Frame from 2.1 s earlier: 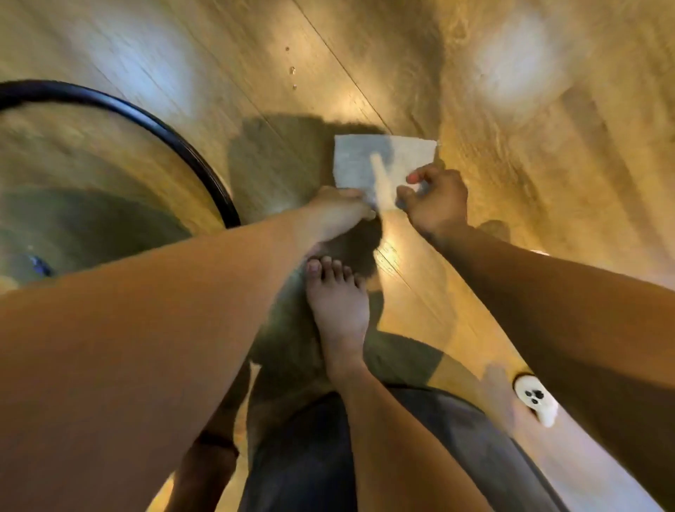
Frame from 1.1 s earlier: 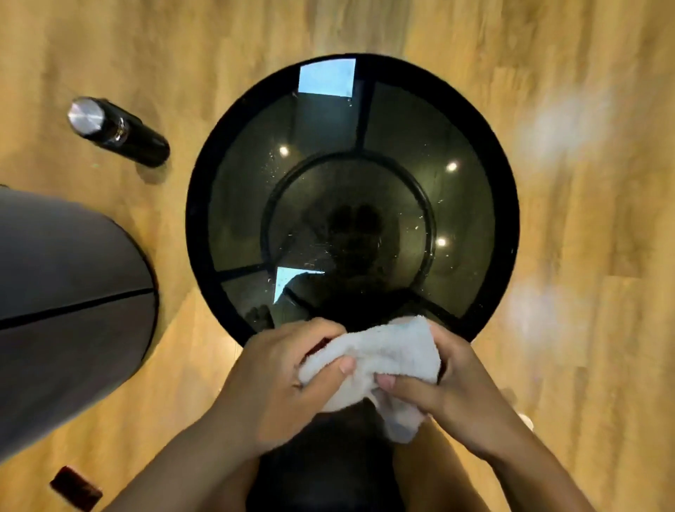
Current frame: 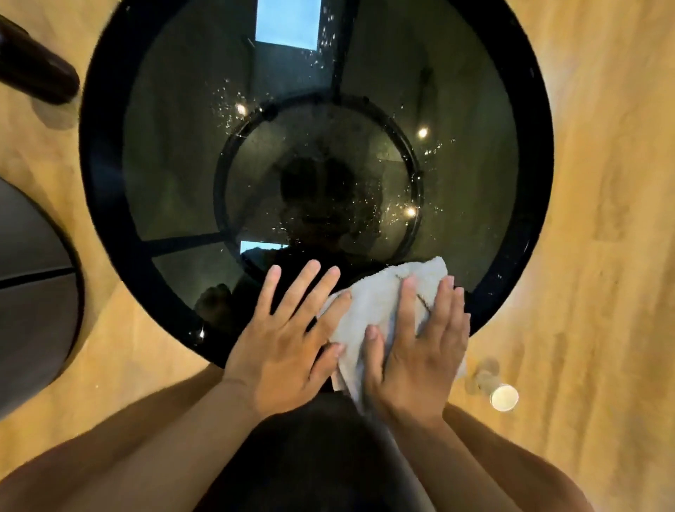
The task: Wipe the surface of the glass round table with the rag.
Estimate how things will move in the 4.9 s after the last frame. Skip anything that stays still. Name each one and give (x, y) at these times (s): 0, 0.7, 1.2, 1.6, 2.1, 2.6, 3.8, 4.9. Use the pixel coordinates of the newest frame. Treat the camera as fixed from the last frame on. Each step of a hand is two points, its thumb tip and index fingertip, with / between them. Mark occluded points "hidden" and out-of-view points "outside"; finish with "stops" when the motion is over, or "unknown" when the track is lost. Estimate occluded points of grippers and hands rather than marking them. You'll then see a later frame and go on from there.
white cloth rag: (388, 311) (408, 316) (464, 217) (518, 118) (461, 296) (359, 380) (441, 318) (414, 360)
left hand: (338, 341)/(341, 287) (334, 339)/(327, 287) (365, 324)/(357, 264) (376, 311)/(364, 257) (327, 392)/(325, 339) (232, 374)/(214, 326) (225, 361)/(203, 304) (226, 359)/(207, 305)
right hand: (378, 325)/(413, 283) (349, 340)/(369, 286) (439, 208)/(456, 161) (489, 105)/(512, 59) (417, 306)/(436, 260) (349, 407)/(348, 358) (450, 348)/(447, 324) (353, 389)/(385, 340)

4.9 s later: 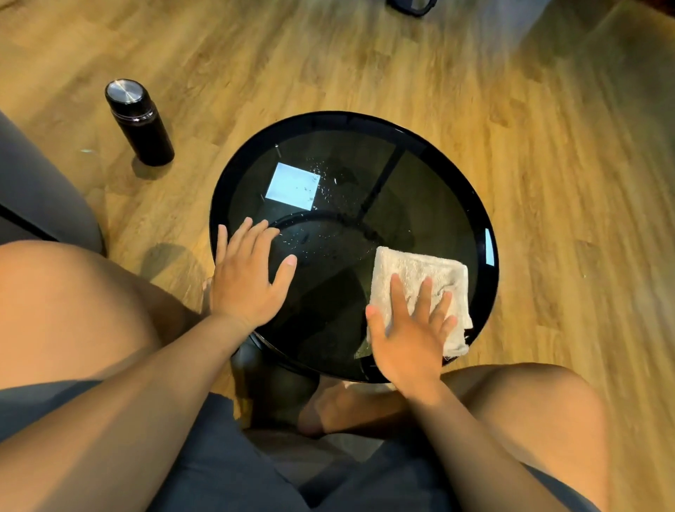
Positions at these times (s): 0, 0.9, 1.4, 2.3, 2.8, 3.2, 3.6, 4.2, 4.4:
white cloth rag: (418, 296) (329, 303) (441, 259) (429, 267) (420, 299) (408, 307) (382, 311) (302, 334) (348, 339)
right hand: (374, 309)/(396, 278) (334, 349)/(319, 321) (434, 284)/(435, 269) (418, 296)/(421, 281) (431, 311)/(429, 297) (394, 323)/(398, 305) (385, 331)/(380, 310) (291, 361)/(297, 344) (341, 340)/(356, 334)

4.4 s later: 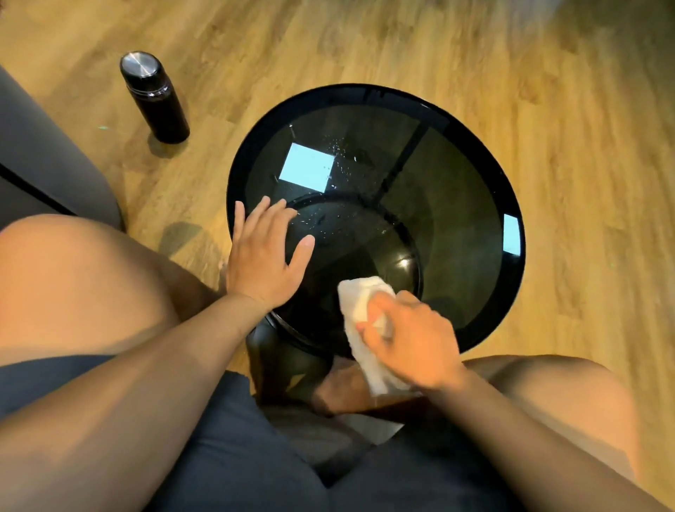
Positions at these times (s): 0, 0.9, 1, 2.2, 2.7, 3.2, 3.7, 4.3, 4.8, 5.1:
white cloth rag: (366, 322) (362, 312) (466, 311) (424, 263) (355, 298) (321, 235) (310, 191) (325, 247) (279, 145) (314, 266)
left hand: (307, 233)/(293, 216) (306, 231)/(291, 208) (306, 228)/(291, 206) (296, 220)/(281, 202) (290, 218)/(278, 202) (292, 214)/(270, 189) (283, 198)/(259, 168) (257, 192)/(232, 174) (256, 184)/(231, 173) (244, 184)/(224, 171)
right hand: (358, 323)/(374, 318) (380, 319)/(385, 291) (459, 300)/(469, 281) (406, 276)/(411, 262) (350, 300)/(357, 269) (274, 259)/(264, 216) (276, 209)/(281, 183) (290, 255)/(281, 230) (260, 140)/(259, 127) (297, 291)/(294, 270)

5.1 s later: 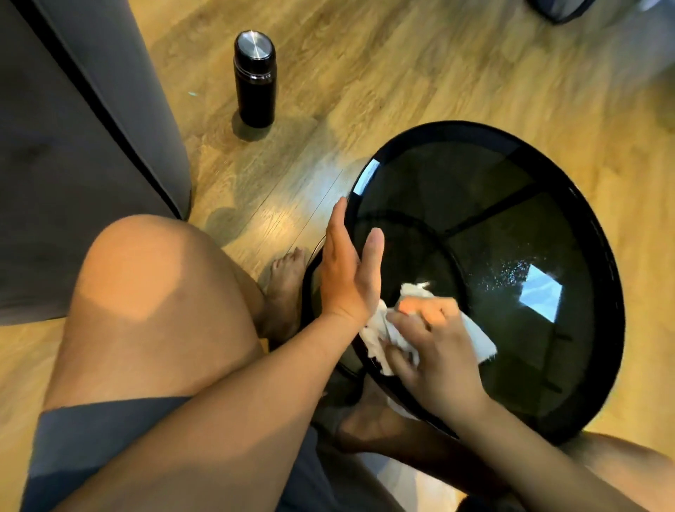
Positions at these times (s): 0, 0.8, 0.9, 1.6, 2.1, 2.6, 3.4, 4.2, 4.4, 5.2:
white cloth rag: (417, 329) (394, 158) (389, 177) (405, 316) (382, 181) (430, 366) (426, 342) (403, 345) (535, 343) (552, 356)
left hand: (378, 231)/(344, 200) (385, 236)/(351, 205) (385, 236)/(350, 205) (380, 232)/(347, 204) (383, 227)/(351, 197) (374, 224)/(344, 200) (376, 224)/(346, 202) (387, 230)/(356, 202) (389, 231)/(358, 201) (434, 305)/(419, 256)
right hand: (393, 352)/(392, 327) (402, 141)/(418, 136) (383, 160)/(397, 154) (380, 274)/(389, 263) (378, 168)/(390, 163) (417, 356)/(423, 342) (431, 342)/(438, 329) (415, 349)/(419, 337) (549, 338)/(558, 335) (560, 355)/(568, 344)

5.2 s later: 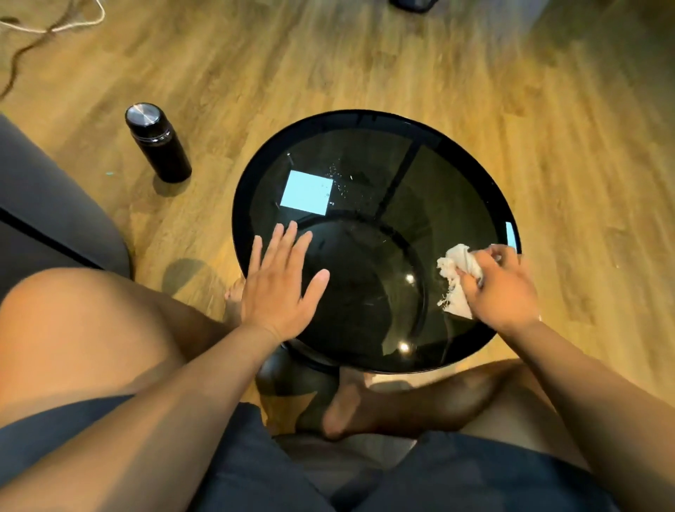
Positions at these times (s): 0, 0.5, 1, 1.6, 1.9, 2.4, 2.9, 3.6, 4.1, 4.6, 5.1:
white cloth rag: (460, 279) (363, 329) (403, 283) (488, 269) (361, 306) (484, 268) (369, 308) (349, 310) (494, 235) (359, 303) (415, 244)
left hand: (321, 267)/(305, 233) (318, 262)/(303, 233) (316, 260)/(301, 233) (314, 259)/(302, 236) (314, 259)/(304, 241) (311, 258)/(303, 240) (312, 260)/(305, 242) (311, 249)/(302, 231) (300, 239)/(281, 214) (293, 233)/(270, 208) (294, 234)/(269, 210)
right hand: (463, 275)/(470, 264) (353, 340)/(352, 318) (390, 298)/(388, 284) (478, 264)/(489, 263) (354, 315)/(362, 292) (467, 264)/(485, 258) (365, 316)/(371, 295) (356, 323)/(351, 292) (491, 249)/(497, 240) (378, 310)/(369, 290) (415, 249)/(424, 242)

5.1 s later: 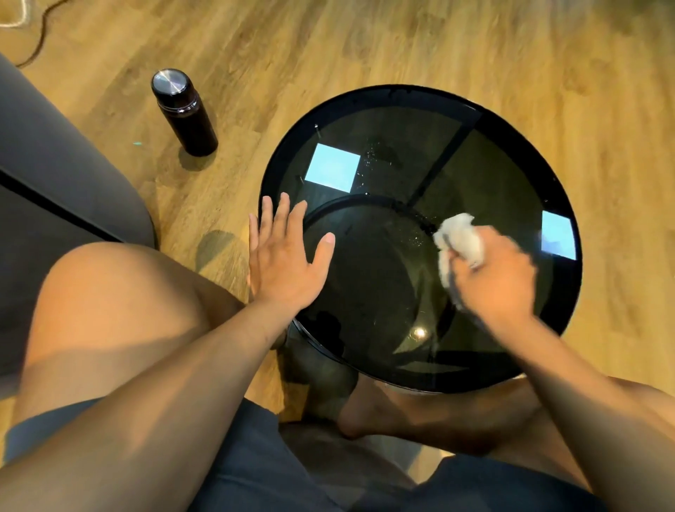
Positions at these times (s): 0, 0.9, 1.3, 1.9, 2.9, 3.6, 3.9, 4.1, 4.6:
white cloth rag: (460, 248) (459, 257) (409, 329) (472, 314) (435, 358) (515, 284) (380, 319) (480, 299) (437, 285)
right hand: (460, 255)/(470, 247) (443, 276)/(460, 263) (423, 341)/(423, 304) (454, 341)/(479, 328) (419, 350)/(433, 325) (512, 265)/(535, 258) (392, 331)/(395, 304) (480, 285)/(494, 270) (430, 308)/(447, 289)

